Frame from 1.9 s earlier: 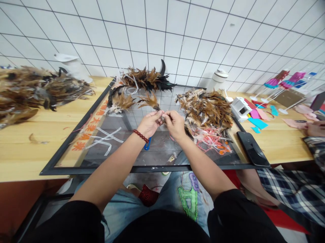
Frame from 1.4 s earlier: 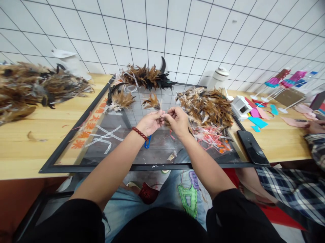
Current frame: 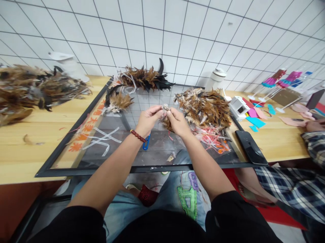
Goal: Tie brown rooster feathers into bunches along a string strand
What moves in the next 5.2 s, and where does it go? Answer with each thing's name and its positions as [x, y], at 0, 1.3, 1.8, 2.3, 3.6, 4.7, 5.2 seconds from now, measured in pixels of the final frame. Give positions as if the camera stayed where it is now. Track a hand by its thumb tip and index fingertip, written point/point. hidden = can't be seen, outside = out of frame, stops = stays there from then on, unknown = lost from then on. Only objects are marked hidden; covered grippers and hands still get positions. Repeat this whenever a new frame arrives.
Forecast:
small bunch of brown feathers: [166, 119] [162, 119] [161, 121] hidden hidden [158, 127] [158, 127]
short strand of brown feathers: hidden hidden hidden [165, 113] [161, 119] [169, 126] [169, 124]
left hand: [165, 112]/[164, 109] [162, 110]/[160, 115] [166, 116]/[163, 122] [140, 103]/[141, 106] [153, 106]/[153, 103] [169, 117]/[167, 121] [166, 112]/[164, 118]
right hand: [166, 111]/[165, 118] [165, 109]/[161, 106] [162, 113]/[161, 114] [180, 102]/[179, 105] [167, 108]/[167, 111] [164, 111]/[164, 115] [169, 108]/[164, 105]

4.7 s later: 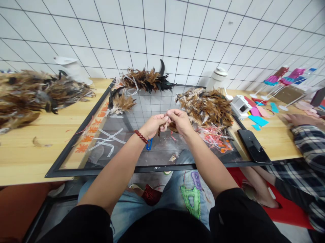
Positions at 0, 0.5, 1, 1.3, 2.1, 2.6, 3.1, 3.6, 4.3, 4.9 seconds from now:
small bunch of brown feathers: [161, 128] [162, 127] [160, 125] [161, 121] [160, 124] [159, 126] [160, 126] [148, 118] [142, 112] [158, 115]
short strand of brown feathers: [173, 126] [172, 124] [170, 123] [169, 122] [170, 117] [170, 123] [170, 124] [170, 122] hidden hidden
left hand: [172, 117]/[170, 122] [169, 113]/[167, 119] [167, 111]/[166, 116] [166, 110]/[165, 117] [147, 107]/[147, 108] [170, 115]/[168, 120] [168, 117]/[165, 121] [150, 102]/[150, 106] [141, 102]/[144, 106] [158, 112]/[161, 115]
right hand: [168, 111]/[167, 116] [172, 109]/[167, 106] [171, 110]/[166, 105] [168, 111]/[163, 107] [180, 104]/[179, 107] [167, 111]/[166, 112] [166, 112]/[163, 111] [171, 109]/[168, 110] [157, 115]/[155, 116] [164, 114]/[162, 107]

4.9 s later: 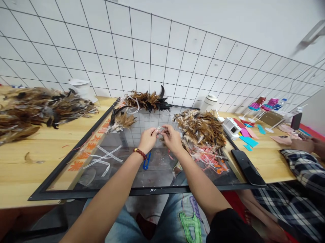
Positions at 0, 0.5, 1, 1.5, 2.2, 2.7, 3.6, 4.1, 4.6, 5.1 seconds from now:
small bunch of brown feathers: [158, 133] [160, 135] [157, 144] [157, 143] [157, 143] [138, 132] [139, 124] [141, 124] stops
blue thread snips: [147, 160] [147, 160] [147, 160] [147, 160] [147, 160] [149, 161] [143, 150] stops
left hand: [158, 131]/[161, 134] [162, 132]/[161, 137] [166, 134]/[164, 137] [164, 129]/[162, 133] [161, 129]/[160, 134] [135, 120]/[137, 124] [140, 122]/[142, 124] unknown
right hand: [163, 133]/[162, 126] [165, 132]/[166, 122] [163, 130]/[161, 131] [167, 126]/[164, 123] [162, 132]/[158, 124] [146, 162]/[146, 156] [183, 205]/[181, 177] [227, 206]/[223, 202] [214, 191]/[213, 190] [211, 190]/[210, 184]

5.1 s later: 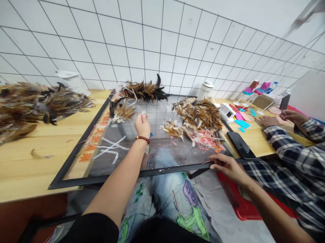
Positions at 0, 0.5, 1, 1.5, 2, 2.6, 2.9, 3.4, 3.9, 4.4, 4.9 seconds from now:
small bunch of brown feathers: [144, 115] [156, 118] [165, 121] [157, 122] [165, 124] [166, 125] [166, 125] hidden hidden hidden hidden
short strand of brown feathers: [173, 130] [173, 130] [172, 130] [169, 129] [169, 129] [170, 130] [170, 131] [172, 131] [169, 130] [172, 130] [165, 126]
left hand: [145, 113]/[148, 116] [157, 116]/[159, 119] [166, 121]/[167, 125] [160, 116]/[160, 121] [167, 123]/[166, 128] [169, 122]/[168, 127] [170, 123]/[167, 129] [173, 124]/[171, 129] [164, 126]/[165, 132] [173, 125]/[170, 131] [162, 122]/[164, 123]
right hand: [211, 165]/[209, 161] [199, 141]/[200, 145] [170, 119]/[171, 124] [175, 121]/[173, 124] [171, 123]/[167, 122] [171, 122]/[168, 124] [168, 123]/[166, 119] [170, 121]/[171, 123] [170, 125]/[169, 127] [171, 123]/[170, 125] [167, 129]/[166, 130]

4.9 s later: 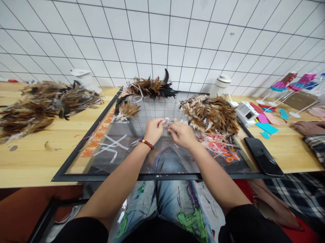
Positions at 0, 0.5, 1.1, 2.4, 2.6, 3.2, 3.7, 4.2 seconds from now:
left hand: [164, 122]/[167, 123] [167, 122]/[169, 126] [172, 122]/[170, 127] [168, 122]/[168, 127] [169, 126]/[169, 131] [168, 118]/[168, 122] stops
right hand: [170, 130]/[168, 131] [171, 129]/[171, 132] [178, 122]/[172, 113] [173, 127]/[171, 128] [172, 127]/[170, 127] [171, 125]/[169, 115] [169, 127]/[167, 118] [170, 125]/[169, 117]

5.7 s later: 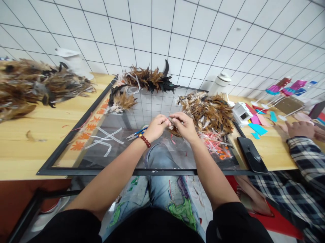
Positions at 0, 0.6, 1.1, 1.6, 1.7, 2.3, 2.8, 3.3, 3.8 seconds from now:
short strand of brown feathers: [174, 128] [170, 120] [171, 118] [170, 120] [169, 120] [169, 120] [171, 119] [170, 121] [172, 122]
left hand: [169, 121]/[170, 127] [167, 124]/[169, 128] [165, 124]/[166, 126] [164, 123]/[166, 124] [164, 123]/[166, 123] [164, 123]/[168, 123] [165, 120]/[169, 124] [165, 116]/[168, 123] [168, 117]/[168, 123]

